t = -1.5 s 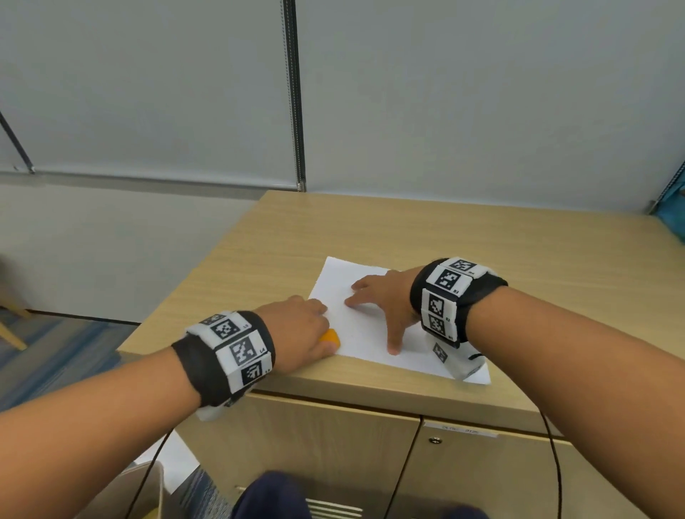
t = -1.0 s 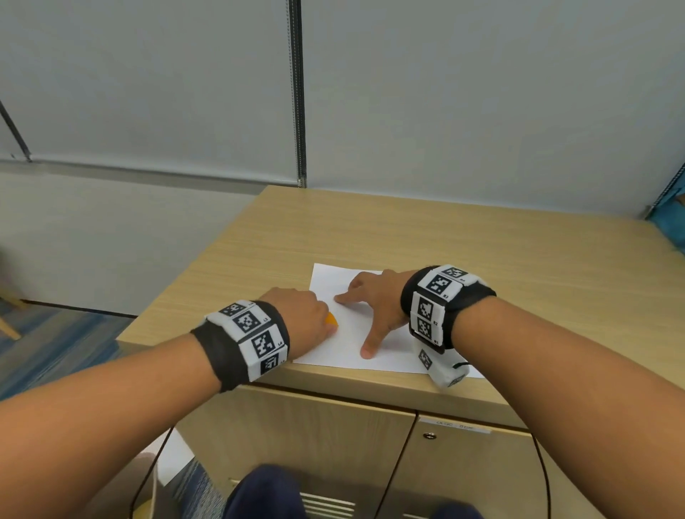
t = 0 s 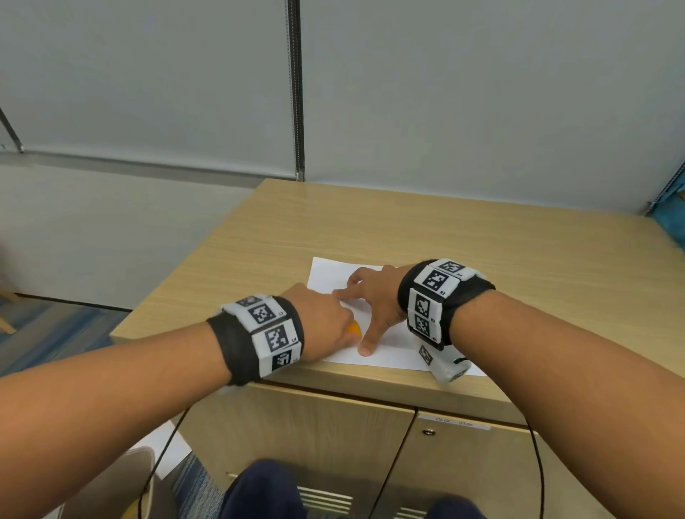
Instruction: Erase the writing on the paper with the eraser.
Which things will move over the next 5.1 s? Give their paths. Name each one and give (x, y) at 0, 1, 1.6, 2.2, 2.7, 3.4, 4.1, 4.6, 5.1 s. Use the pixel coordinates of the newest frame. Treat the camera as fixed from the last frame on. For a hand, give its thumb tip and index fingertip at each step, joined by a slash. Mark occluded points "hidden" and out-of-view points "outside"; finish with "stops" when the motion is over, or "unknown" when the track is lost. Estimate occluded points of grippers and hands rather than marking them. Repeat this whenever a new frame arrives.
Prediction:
orange eraser: (353, 330) (352, 332) (322, 306) (318, 308) (340, 319) (334, 306) (342, 321) (329, 305) (352, 339)
left hand: (359, 328)/(332, 329) (345, 331)/(328, 333) (328, 309)/(309, 310) (326, 310)/(303, 313) (342, 318)/(321, 316) (335, 304)/(317, 306) (346, 319)/(323, 319) (335, 306)/(313, 304) (352, 340)/(333, 334)

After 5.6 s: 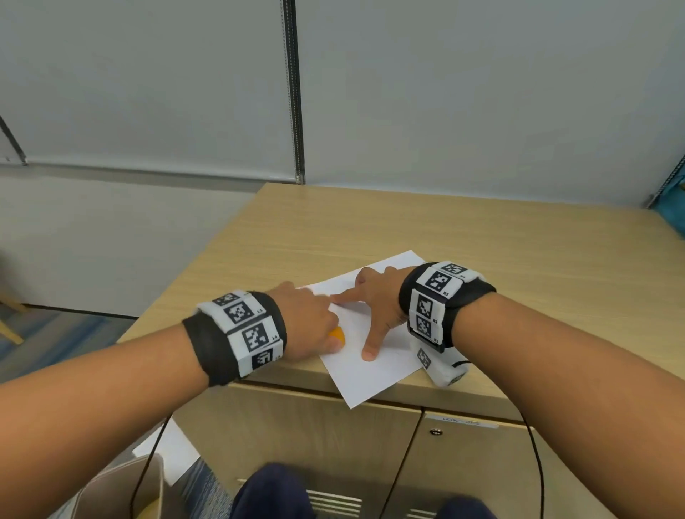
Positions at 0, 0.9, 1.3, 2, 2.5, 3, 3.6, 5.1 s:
orange eraser: (337, 336) (341, 329) (355, 333) (348, 320) (359, 334) (339, 306) (354, 330) (345, 356)
left hand: (341, 336)/(322, 326) (348, 332)/(322, 328) (355, 327)/(332, 319) (348, 313)/(328, 309) (361, 332)/(340, 324) (346, 306)/(324, 303) (354, 328)/(330, 327) (351, 363)/(323, 358)
right hand: (367, 360)/(336, 296) (370, 356)/(351, 295) (373, 356)/(352, 295) (373, 357)/(348, 294) (372, 357)/(347, 292) (372, 357)/(347, 293) (372, 356)/(347, 292) (388, 344)/(349, 295)

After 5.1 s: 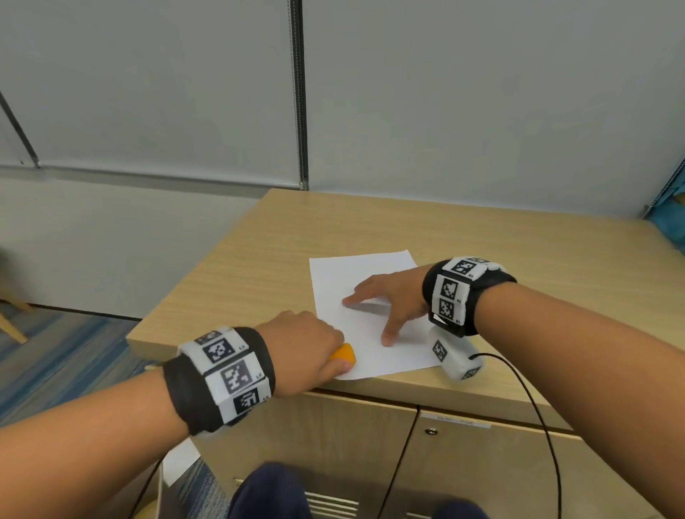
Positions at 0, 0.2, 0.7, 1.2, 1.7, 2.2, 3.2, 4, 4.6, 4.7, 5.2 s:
orange eraser: (344, 354) (348, 345) (351, 321) (358, 321) (350, 304) (363, 328) (355, 317) (338, 290) (352, 311) (351, 313) (343, 299)
left hand: (350, 360)/(323, 356) (356, 351)/(329, 351) (356, 325)/(334, 320) (362, 321)/(339, 318) (353, 302)/(330, 301) (364, 323)/(339, 322) (357, 316)/(331, 317) (345, 290)/(320, 290) (354, 307)/(328, 309) (353, 307)/(327, 309) (346, 293)/(323, 299)
right hand: (385, 344)/(349, 297) (365, 336)/(358, 290) (365, 337)/(352, 290) (365, 340)/(351, 290) (367, 339)/(350, 293) (370, 343)/(352, 290) (370, 345)/(352, 290) stops

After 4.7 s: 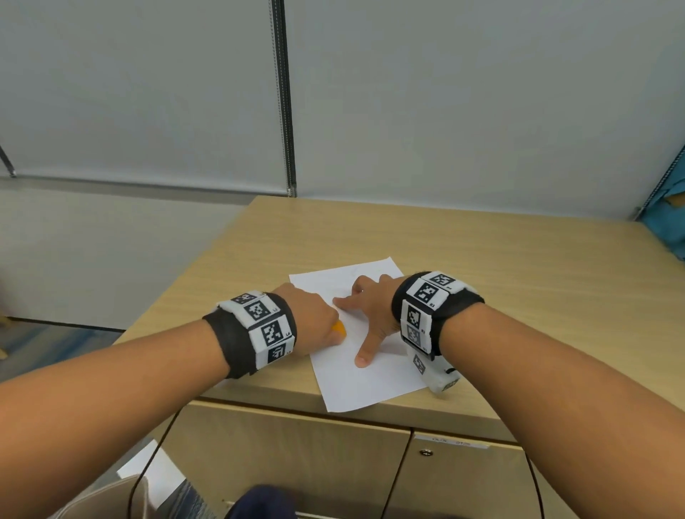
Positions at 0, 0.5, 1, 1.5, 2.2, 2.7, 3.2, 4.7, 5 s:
orange eraser: (339, 329) (331, 314) (313, 314) (329, 351) (344, 325) (345, 331) (340, 321) (339, 316) (338, 344)
white sheet of paper: (360, 330) (361, 330) (362, 332) (377, 350) stops
left hand: (340, 324)/(314, 325) (334, 308)/(309, 314) (315, 312)/(300, 305) (330, 354)/(312, 347) (349, 324)/(322, 324) (352, 334)/(330, 334) (348, 322)/(323, 317) (346, 317)/(318, 314) (343, 350)/(326, 337)
right hand: (361, 366)/(340, 299) (363, 366)/(340, 301) (364, 365)/(342, 301) (365, 367)/(355, 306) (371, 371)/(361, 312) (370, 371)/(349, 307) (360, 374)/(351, 313) (366, 374)/(348, 311) (368, 375)/(347, 308)

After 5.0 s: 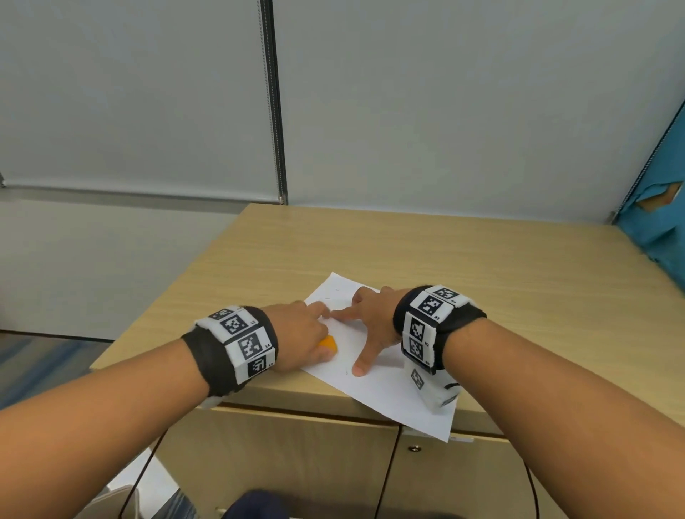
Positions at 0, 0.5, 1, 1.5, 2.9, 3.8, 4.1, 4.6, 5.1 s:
orange eraser: (327, 345) (341, 355) (354, 351) (348, 348) (332, 320) (344, 335) (341, 324) (338, 313) (331, 340)
left hand: (332, 350)/(316, 339) (347, 361)/(325, 350) (358, 353)/(334, 347) (352, 348)/(327, 342) (339, 321)/(316, 317) (346, 336)/(325, 328) (345, 324)/(323, 318) (336, 311)/(317, 318) (339, 349)/(314, 344)

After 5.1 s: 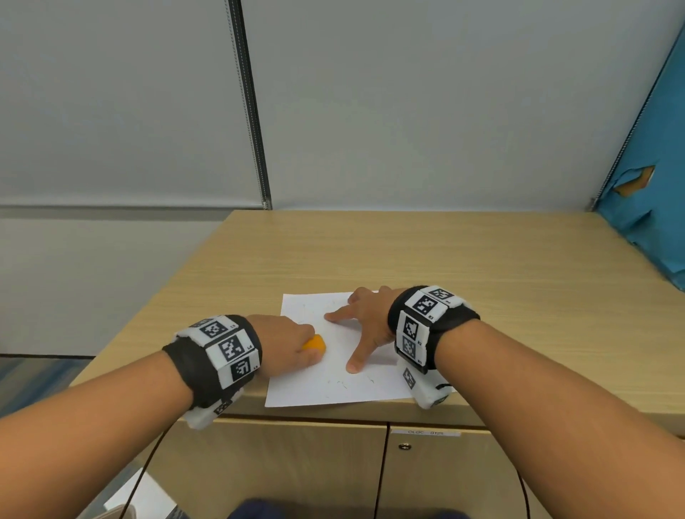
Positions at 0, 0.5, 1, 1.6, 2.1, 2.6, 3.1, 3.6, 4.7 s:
orange eraser: (315, 344) (315, 335) (333, 325) (329, 325) (322, 330) (326, 310) (332, 301) hidden (330, 313)
left hand: (323, 352)/(299, 348) (319, 347)/(298, 341) (335, 343)/(326, 329) (318, 375)/(333, 304) stops
right hand: (350, 372)/(329, 313) (344, 359)/(325, 304) (342, 335)/(335, 310) (325, 329)/(328, 319) (317, 340)/(339, 332) (318, 323)/(337, 315) (320, 315)/(338, 307) (316, 314)/(332, 305) (327, 311)/(346, 308)

